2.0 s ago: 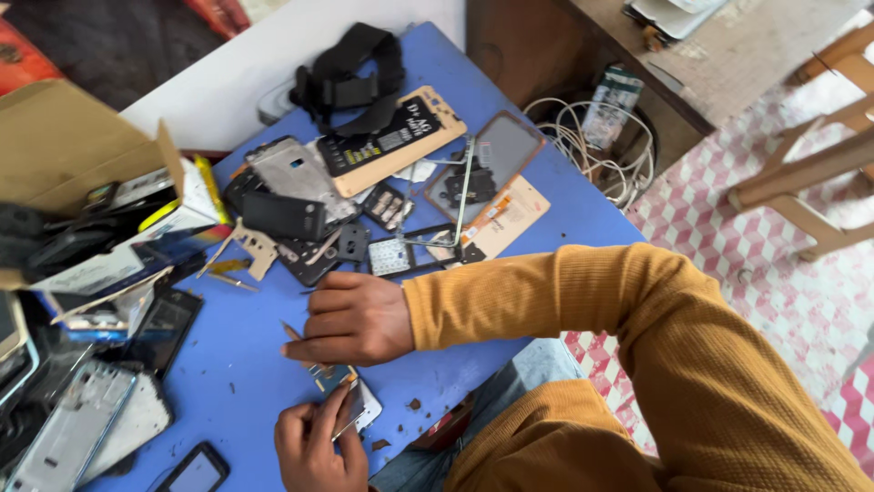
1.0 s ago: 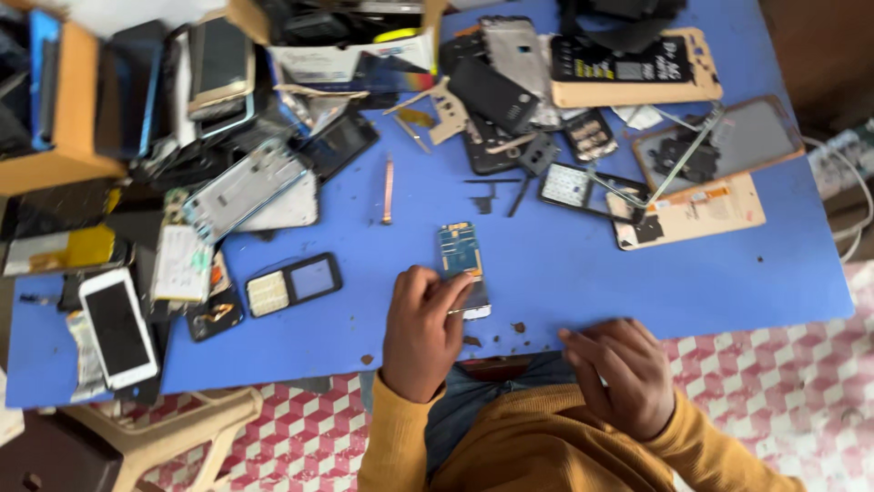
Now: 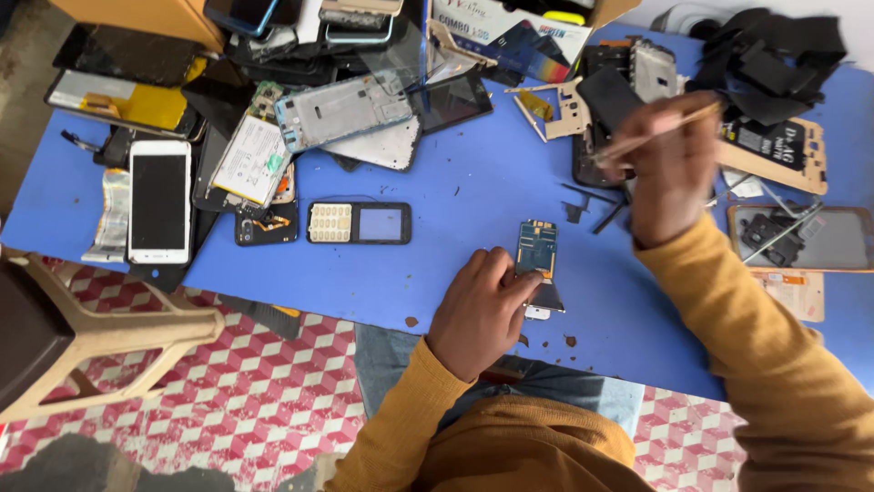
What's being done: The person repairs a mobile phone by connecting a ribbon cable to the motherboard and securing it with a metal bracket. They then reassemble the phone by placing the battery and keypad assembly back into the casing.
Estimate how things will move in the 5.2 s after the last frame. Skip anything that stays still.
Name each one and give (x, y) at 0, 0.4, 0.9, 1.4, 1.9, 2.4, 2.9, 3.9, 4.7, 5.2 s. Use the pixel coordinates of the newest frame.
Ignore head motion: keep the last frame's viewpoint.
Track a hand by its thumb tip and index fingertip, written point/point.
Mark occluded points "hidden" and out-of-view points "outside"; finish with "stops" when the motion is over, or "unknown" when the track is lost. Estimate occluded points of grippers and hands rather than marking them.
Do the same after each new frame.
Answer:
copper precision screwdriver: (655, 133) (606, 257) (593, 277) (591, 264) (587, 280) (582, 287) stops
left hand: (528, 297)/(537, 276) (515, 293)/(531, 261) (517, 298)/(535, 262) (513, 302)/(534, 263) stops
right hand: (653, 115)/(644, 126) (609, 235)/(584, 246) (578, 271)/(570, 255) (585, 248)/(566, 248) (574, 261)/(567, 251) (569, 267)/(568, 254) (568, 267)/(566, 254) (567, 265)/(564, 253) (563, 271)/(564, 259) (562, 272)/(561, 260)

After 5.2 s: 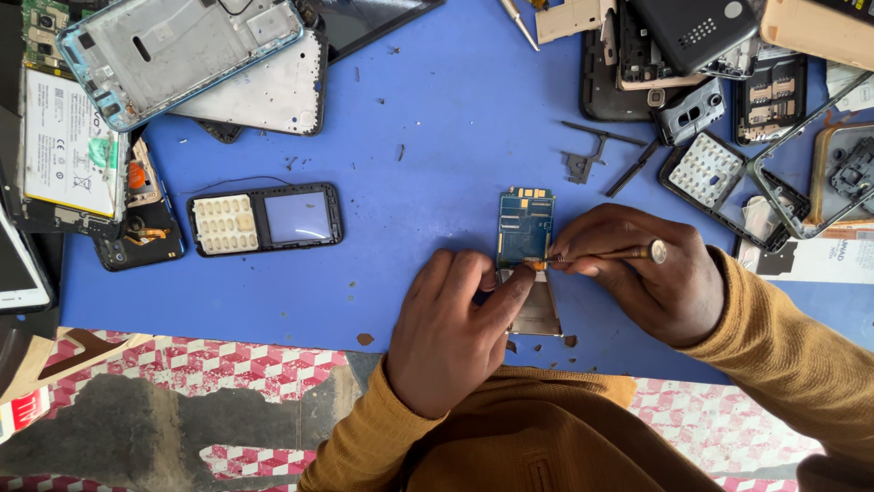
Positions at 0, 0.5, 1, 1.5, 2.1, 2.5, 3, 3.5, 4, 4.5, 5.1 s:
copper precision screwdriver: (606, 256) (606, 257) (605, 255) (598, 261) (596, 265) (599, 264) (663, 303) (580, 290) (572, 287) (573, 267) (569, 263)
left hand: (504, 309)/(527, 267) (507, 306)/(527, 266) (504, 307)/(528, 263) (504, 306)/(532, 267) (499, 308)/(530, 272) (494, 306)/(531, 269) (496, 308)/(530, 269) (492, 312)/(522, 269) (496, 307)/(521, 270) (492, 302)/(510, 275) (492, 301)/(510, 260)
right hand: (578, 266)/(577, 253) (575, 267)/(576, 253) (575, 264)/(574, 254) (571, 265)/(638, 229) (570, 269)/(589, 235) (571, 269)/(608, 236) (613, 320)/(605, 280) (559, 329)/(565, 302) (565, 321)/(551, 286) (560, 293)/(541, 266) (558, 289)/(535, 261)

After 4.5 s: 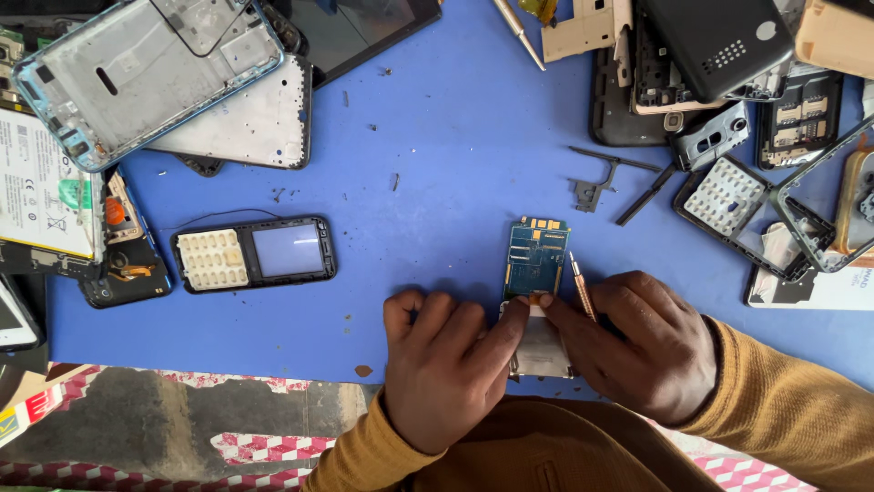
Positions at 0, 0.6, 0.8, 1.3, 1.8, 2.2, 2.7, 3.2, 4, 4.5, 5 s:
copper precision screwdriver: (586, 295) (581, 290) (581, 289) (577, 288) (574, 288) (571, 288) (570, 288) (571, 289) (569, 288) (610, 281) (625, 304)
left hand: (498, 331)/(517, 304) (498, 329)/(517, 289) (497, 328)/(517, 285) (499, 326)/(515, 285) (493, 327)/(516, 280) (501, 324)/(517, 292) (499, 322)/(527, 286) (491, 329)/(524, 288) (485, 323)/(523, 287) (486, 327)/(515, 288) (488, 326)/(519, 294)
right hand: (571, 320)/(551, 294) (569, 317)/(544, 289) (566, 314)/(543, 288) (566, 314)/(544, 286) (563, 318)/(545, 289) (567, 316)/(544, 285) (575, 332)/(545, 282) (575, 337)/(546, 284) (571, 334)/(543, 284) (593, 302)/(572, 274) (598, 314)/(602, 288)

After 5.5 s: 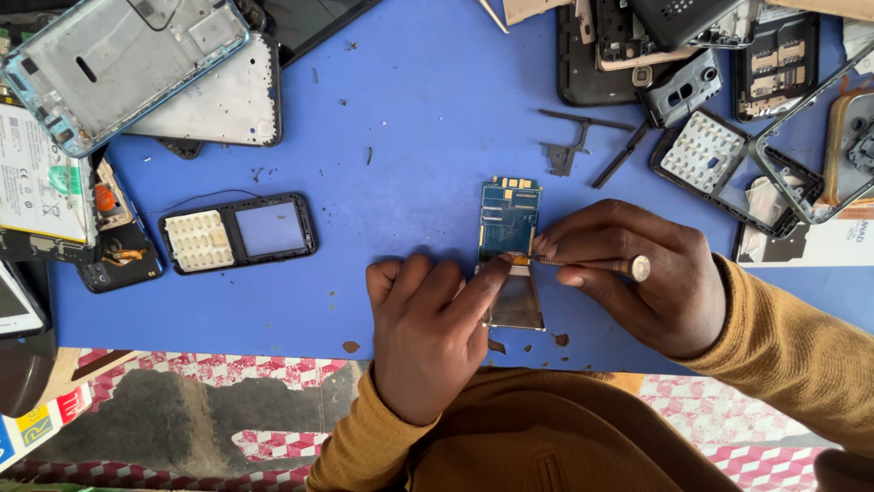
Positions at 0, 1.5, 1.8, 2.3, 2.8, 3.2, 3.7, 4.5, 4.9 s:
copper precision screwdriver: (591, 265) (581, 234) (584, 231) (588, 222) (624, 235) (563, 244) (557, 252) (545, 246) (556, 243)
blue phone circuit board with attached screen: (509, 253) (506, 260) (509, 276) stops
left hand: (475, 295)/(500, 258) (504, 268)/(477, 231) (505, 283)/(538, 252) (499, 280)/(540, 252) (493, 284)/(533, 243) (482, 272)/(510, 222) (493, 261)/(494, 220) (491, 256)/(467, 207) (493, 255)/(480, 243)
right hand: (561, 271)/(580, 236) (555, 262)/(563, 258) (556, 264)/(560, 254) (557, 258)/(561, 253) (616, 254)/(588, 246) (536, 280)/(536, 225) (541, 278)/(529, 219) (540, 275)/(530, 211) (539, 277)/(535, 211)

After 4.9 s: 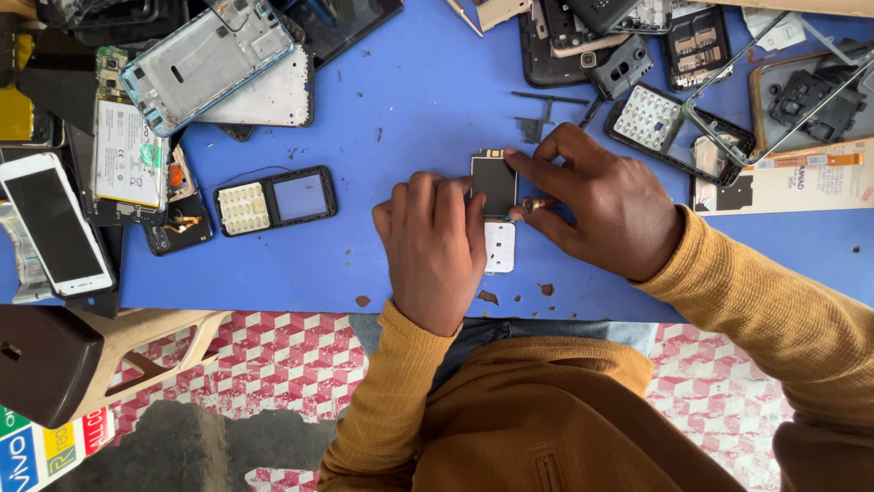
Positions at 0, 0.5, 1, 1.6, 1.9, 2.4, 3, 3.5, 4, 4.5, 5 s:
copper precision screwdriver: (535, 204) (535, 200) (542, 89) (485, 22) stops
blue phone circuit board with attached screen: (494, 212) (493, 209) (489, 213) (488, 201) (488, 196) (495, 194) (490, 200) (486, 200) (497, 193) (494, 187) (495, 186)
black phone front casing with keypad: (276, 201) (276, 201) (276, 201) (276, 201) (276, 201) (276, 201) (276, 201) (276, 201) (276, 201) (276, 172) (408, 170)
left hand: (479, 197)/(469, 186) (478, 193)/(470, 184) (475, 198)/(467, 189) (471, 185)/(457, 183) (478, 180)/(456, 185) (473, 182)/(460, 179) (468, 186)/(457, 200) (466, 186)/(449, 204) (402, 174)/(383, 156) (260, 197)/(234, 154) (387, 203)/(375, 194)
right hand: (519, 218)/(511, 156) (518, 217)/(510, 152) (541, 105)/(523, 75) (511, 221)/(493, 118) (504, 288)/(501, 120) (508, 263)/(497, 122) (501, 281)/(492, 136) (524, 197)/(512, 131) (524, 185)/(512, 167) (522, 181)/(515, 159) (520, 181)/(517, 159)

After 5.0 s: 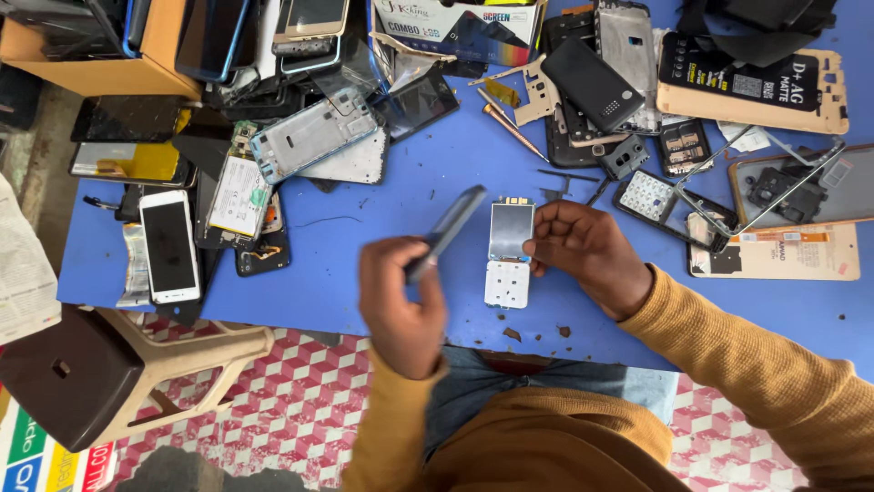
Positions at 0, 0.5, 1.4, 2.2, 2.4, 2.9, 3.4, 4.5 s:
blue phone circuit board with attached screen: (509, 253) (520, 278) (517, 287) (517, 283) (517, 282) hidden hidden hidden
black phone front casing with keypad: (445, 234) (499, 251) (501, 247) (506, 241) (507, 242) (505, 244) (509, 247) (505, 265)
left hand: (427, 258)/(419, 250) (495, 292)/(491, 273) (497, 296)/(485, 238) (482, 304)/(485, 246) (487, 307)/(489, 248) (493, 311)/(491, 251) (501, 315)/(492, 254) (499, 281)/(493, 271)
right hand: (530, 250)/(528, 233) (535, 251)/(527, 231) (535, 247)/(526, 227) (538, 241)/(528, 220) (537, 241)/(527, 220) (532, 246)/(521, 223) (536, 251)/(523, 219) (528, 269)/(519, 258)

